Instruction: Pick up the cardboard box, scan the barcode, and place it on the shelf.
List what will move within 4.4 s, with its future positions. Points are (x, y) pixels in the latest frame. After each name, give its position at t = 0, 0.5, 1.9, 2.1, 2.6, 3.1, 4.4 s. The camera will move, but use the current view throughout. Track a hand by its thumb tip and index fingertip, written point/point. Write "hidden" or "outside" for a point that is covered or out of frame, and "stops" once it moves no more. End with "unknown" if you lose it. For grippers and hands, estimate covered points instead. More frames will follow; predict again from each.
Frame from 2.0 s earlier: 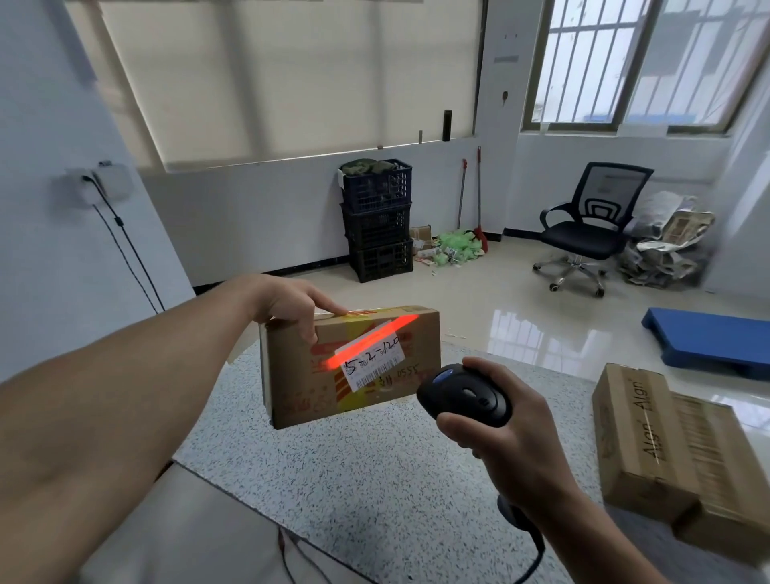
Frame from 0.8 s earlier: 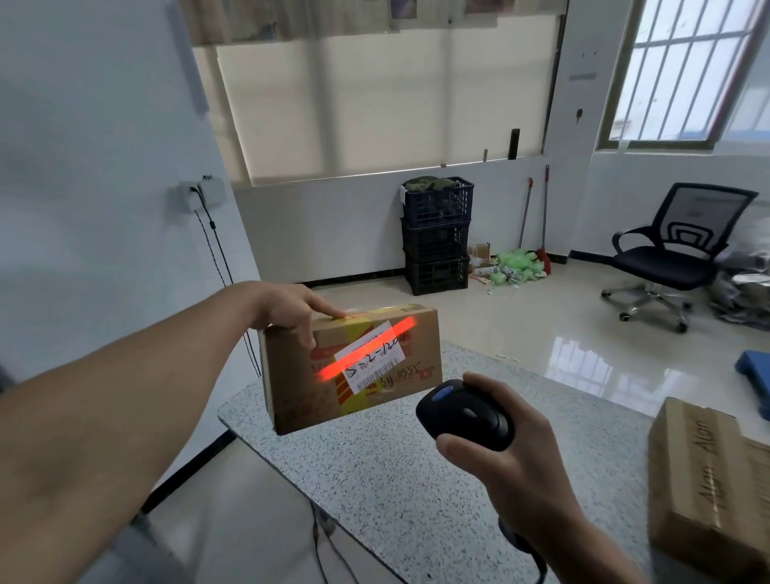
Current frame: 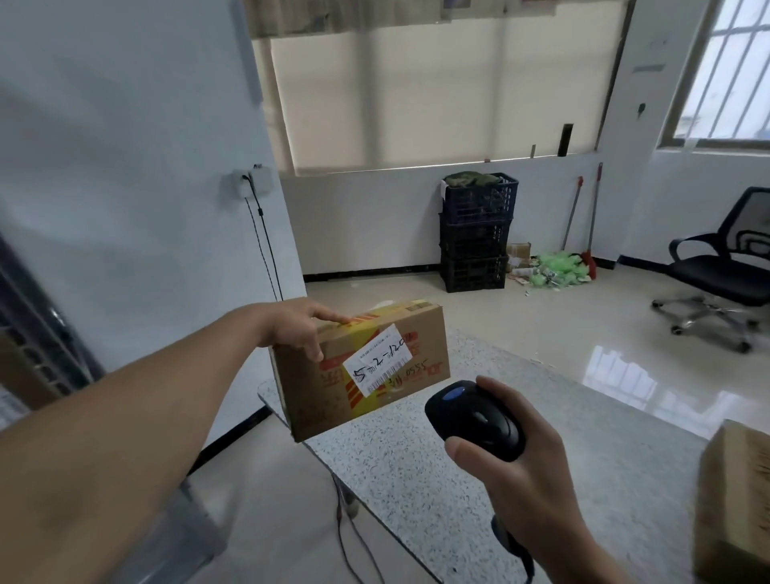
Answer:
black barcode scanner: (474, 419) (229, 469) outside outside outside outside outside
cardboard box with yellow tape: (361, 367) (185, 437) outside outside outside outside outside
left hand: (320, 357)/(352, 324) (131, 454)/(172, 392) outside outside outside outside outside
right hand: (448, 459)/(461, 391) (207, 508)/(215, 446) outside outside outside outside outside

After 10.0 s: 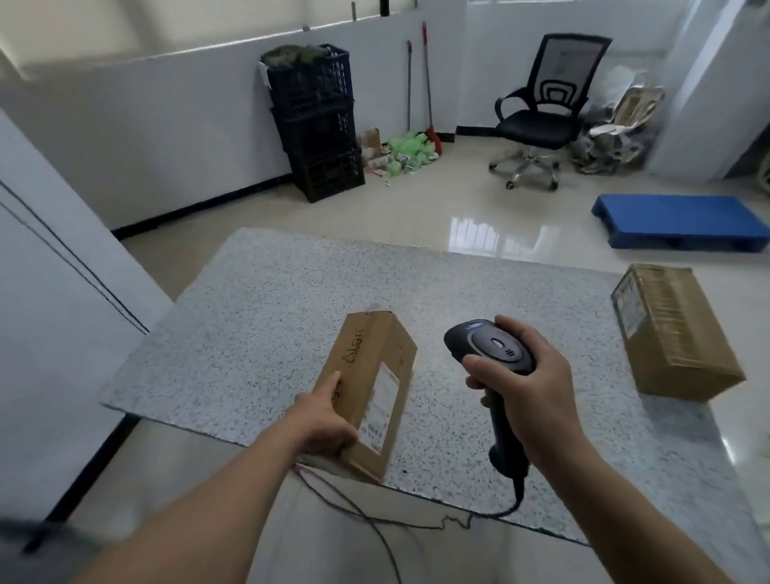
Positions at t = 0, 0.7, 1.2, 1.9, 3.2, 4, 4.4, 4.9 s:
black barcode scanner: (490, 347) (496, 386) (517, 382) (445, 477) (440, 561) hidden hidden hidden
cardboard box printed 'Algn': (363, 391) (344, 353) (275, 279) (174, 281) (129, 323) outside hidden hidden
left hand: (358, 440)/(337, 372) (322, 397)/(321, 322) (205, 345)/(233, 227) (27, 373)/(87, 225) outside/(15, 276) outside unknown
right hand: (469, 366)/(489, 318) (473, 426)/(483, 340) (490, 473)/(482, 316) outside/(392, 397) outside/(359, 459) unknown

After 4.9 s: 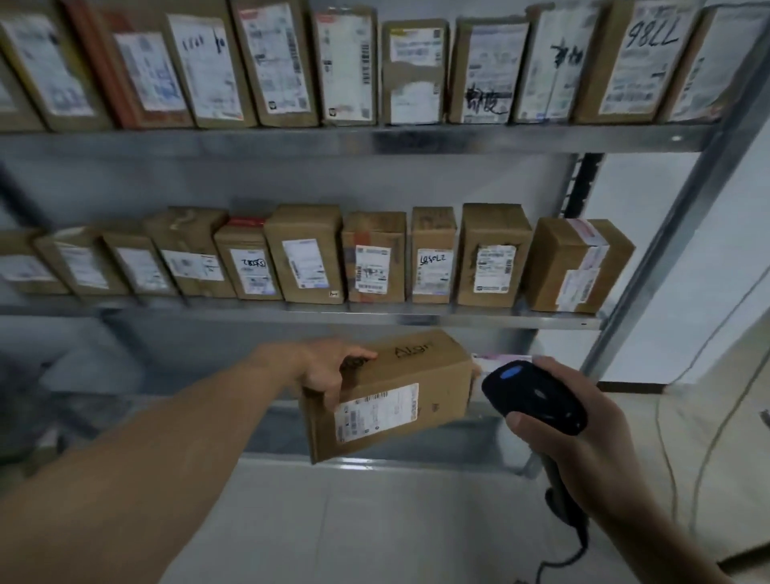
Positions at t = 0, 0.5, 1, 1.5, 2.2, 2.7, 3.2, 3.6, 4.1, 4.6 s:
black barcode scanner: (534, 395) (432, 334) (349, 354) (292, 381) (227, 381) (231, 390) (243, 396) (244, 398) (234, 394) (222, 390)
cardboard box printed 'Algn': (387, 393) (347, 359) (312, 362) (271, 371) (220, 360) (224, 359) (242, 366) (246, 368) (243, 367) (238, 364)
left hand: (333, 409)/(375, 350) (300, 377)/(338, 333) (269, 372)/(313, 340) (223, 384)/(268, 349) (185, 371)/(220, 340) (192, 365)/(223, 342) (207, 375)/(240, 348) (208, 381)/(240, 352) (211, 378)/(239, 352) (204, 375)/(231, 349)
right hand: (501, 422)/(522, 368) (413, 356)/(422, 317) (323, 364)/(358, 338) (268, 390)/(306, 363) (206, 381)/(249, 370) (211, 390)/(250, 382) (225, 395)/(262, 389) (227, 397)/(262, 390) (214, 391)/(257, 387) (200, 388)/(245, 383)

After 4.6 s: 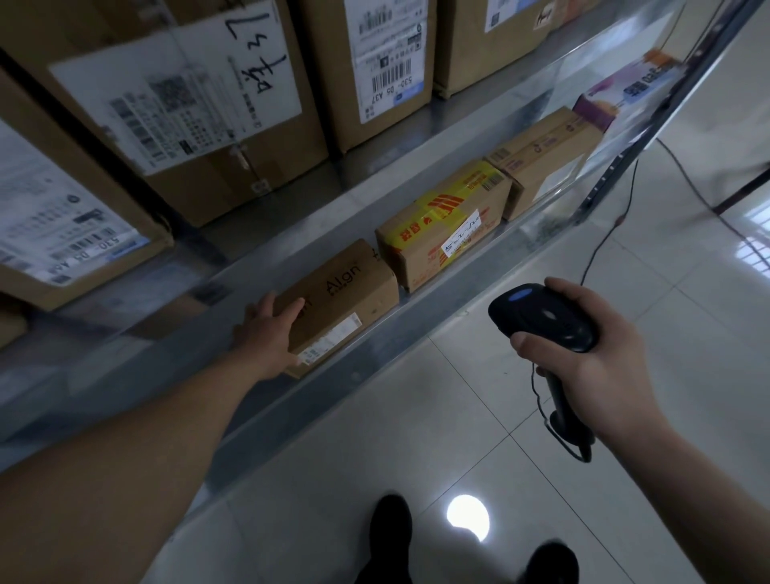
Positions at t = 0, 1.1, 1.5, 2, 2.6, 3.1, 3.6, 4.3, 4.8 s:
left hand: (299, 357)/(297, 295) outside unknown

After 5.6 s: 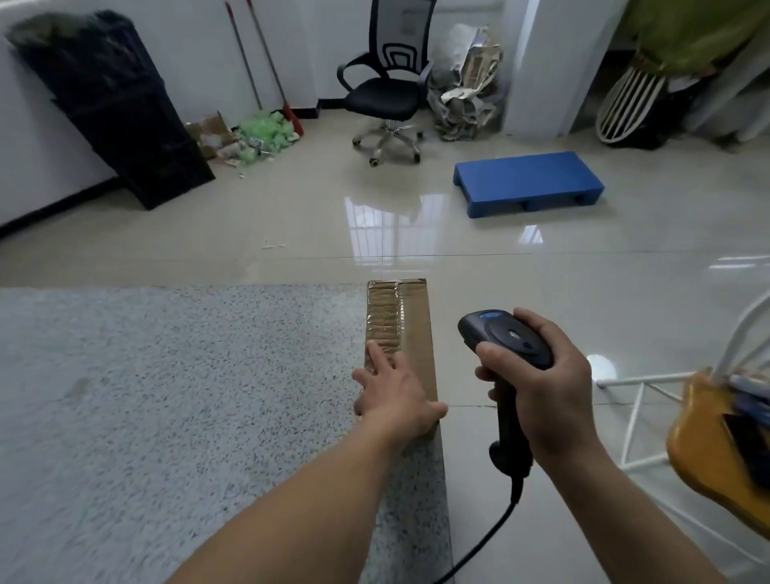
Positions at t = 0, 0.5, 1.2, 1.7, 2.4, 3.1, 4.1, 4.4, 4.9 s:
black barcode scanner: (505, 338) (321, 396) (55, 492) (25, 528) (5, 562) outside hidden hidden hidden
cardboard box with wrinkled clear tape: (401, 355) (270, 420) (86, 494) (101, 509) (100, 493) (92, 518) outside outside outside
left hand: (446, 406)/(393, 352) (272, 496)/(245, 429) (53, 576)/(40, 489) outside/(60, 519) (80, 581)/(47, 513) outside/(51, 516) outside outside unknown
right hand: (483, 350)/(503, 313) (291, 410)/(321, 367) (15, 520)/(67, 442) outside/(67, 458) outside/(45, 491) outside/(24, 501) unknown

